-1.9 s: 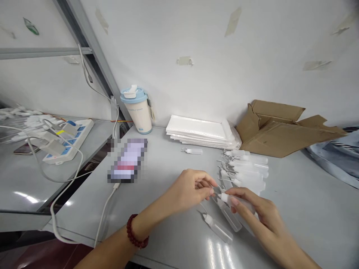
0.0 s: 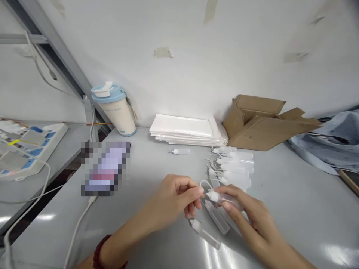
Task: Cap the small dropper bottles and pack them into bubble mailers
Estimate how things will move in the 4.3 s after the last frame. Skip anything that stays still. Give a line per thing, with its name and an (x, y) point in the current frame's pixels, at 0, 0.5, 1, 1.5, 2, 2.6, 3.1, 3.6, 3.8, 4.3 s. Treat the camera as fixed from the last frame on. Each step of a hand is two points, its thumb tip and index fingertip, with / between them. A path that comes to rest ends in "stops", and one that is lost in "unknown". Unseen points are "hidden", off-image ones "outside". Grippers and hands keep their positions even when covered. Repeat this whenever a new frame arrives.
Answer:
left hand: (206, 189)/(201, 208) (202, 182)/(201, 205) (203, 186)/(197, 204) (202, 189)/(203, 188) (198, 192)/(203, 195) (198, 197)/(207, 202) (200, 191)/(208, 195) (195, 196)/(205, 206) (196, 196)/(208, 204) (201, 191)/(210, 195)

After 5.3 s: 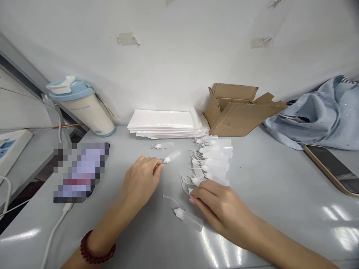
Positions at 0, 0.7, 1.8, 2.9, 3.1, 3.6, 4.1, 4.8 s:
small translucent dropper bottle: hidden (203, 185) (202, 179) (210, 180) stops
left hand: (159, 164)/(161, 167) (162, 162)/(165, 162) (177, 176)/(179, 172) (184, 183)/(187, 184) (185, 185)/(190, 185) stops
right hand: (195, 198)/(192, 201) (202, 182)/(199, 183) (204, 178)/(198, 179) (205, 170)/(207, 181) (205, 169)/(208, 185) stops

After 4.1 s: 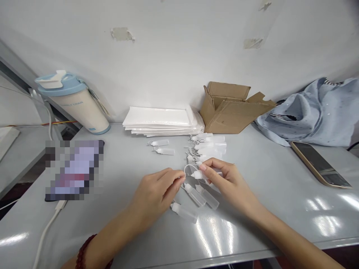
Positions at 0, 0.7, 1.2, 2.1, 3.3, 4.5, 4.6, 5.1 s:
small translucent dropper bottle: (204, 175) (204, 177) (202, 181) (204, 184) stops
left hand: (180, 178)/(184, 181) (180, 180)/(184, 182) (181, 184)/(186, 187) (182, 187)/(185, 195) (185, 195)/(185, 206) (185, 195)/(185, 205) (185, 192)/(187, 198) (185, 190)/(188, 196)
right hand: (200, 164)/(202, 177) (199, 165)/(202, 179) (198, 172)/(200, 183) (199, 174)/(201, 185) (197, 176)/(201, 189) (198, 178)/(198, 185) stops

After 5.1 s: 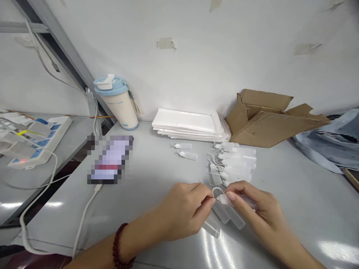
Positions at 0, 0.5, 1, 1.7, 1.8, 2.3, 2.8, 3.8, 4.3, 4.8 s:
small translucent dropper bottle: (233, 200) (235, 197) (235, 195) (236, 189) (235, 190) (236, 192) (238, 195) (192, 166) (186, 169) (186, 169)
small translucent dropper bottle: (221, 212) (221, 212) (221, 212) (221, 212) (221, 212) (221, 212) (221, 212) (214, 206) (215, 203) (223, 198)
left hand: (210, 200)/(212, 206) (208, 192)/(211, 199) (205, 186)/(207, 195) (205, 180)/(208, 181) (207, 185)/(208, 184) (207, 190)/(207, 194) (209, 190)/(210, 198) (183, 159)/(177, 150) (204, 189)/(208, 180) (204, 192)/(204, 201)
right hand: (227, 192)/(226, 201) (227, 191)/(224, 193) (224, 194)/(221, 193) (226, 189)/(221, 188) (225, 190)/(220, 189) (227, 190)/(222, 192) (227, 190)/(223, 194) (211, 210)/(211, 200) (214, 204)/(209, 198) (222, 192)/(213, 194)

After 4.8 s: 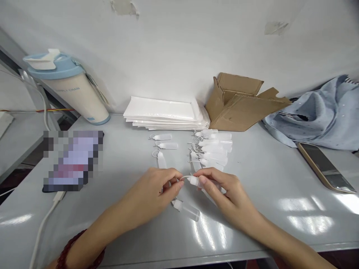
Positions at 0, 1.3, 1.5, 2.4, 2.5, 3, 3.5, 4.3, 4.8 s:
small translucent dropper bottle: (202, 184) (201, 182) (201, 182) (203, 181) (203, 181) (204, 181) (207, 180) (208, 182) (209, 188)
left hand: (183, 182)/(184, 191) (183, 183)/(185, 195) (184, 184)/(185, 195) (184, 172)/(174, 189) (183, 169)/(175, 187) (186, 173)/(186, 182) (187, 173)/(184, 184) (187, 177)/(188, 186) (189, 181)/(191, 191)
right hand: (200, 179)/(192, 182) (199, 176)/(194, 182) (200, 176)/(194, 182) (202, 176)/(195, 179) (203, 175)/(196, 178) (204, 172)/(198, 184) (207, 169)/(201, 181) (205, 170)/(200, 182) (204, 175)/(204, 190)

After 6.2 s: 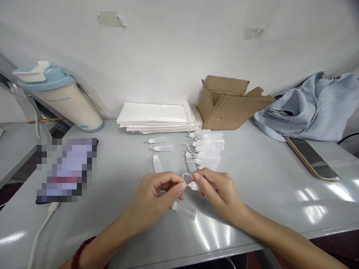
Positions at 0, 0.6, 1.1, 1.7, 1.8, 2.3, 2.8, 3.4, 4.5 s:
small translucent dropper bottle: (201, 187) (202, 188) (176, 158) (161, 153) stops
small translucent dropper bottle: (184, 210) (184, 210) (184, 210) (180, 209) (180, 209) (193, 179) (195, 175) (199, 169) (196, 172)
left hand: (185, 185)/(185, 198) (184, 186)/(183, 189) (161, 160)/(160, 162) (148, 150)/(149, 153) (145, 149)/(146, 151) (157, 155)/(159, 155) (167, 166)/(168, 166) (172, 171)/(174, 179) (176, 167)/(178, 172)
right hand: (196, 176)/(197, 192) (196, 176)/(196, 191) (198, 184)/(200, 162) (181, 215)/(175, 205) (180, 215)/(175, 205) (192, 186)/(186, 175) (195, 181)/(189, 172) (200, 169)/(191, 165) (197, 171)/(186, 170)

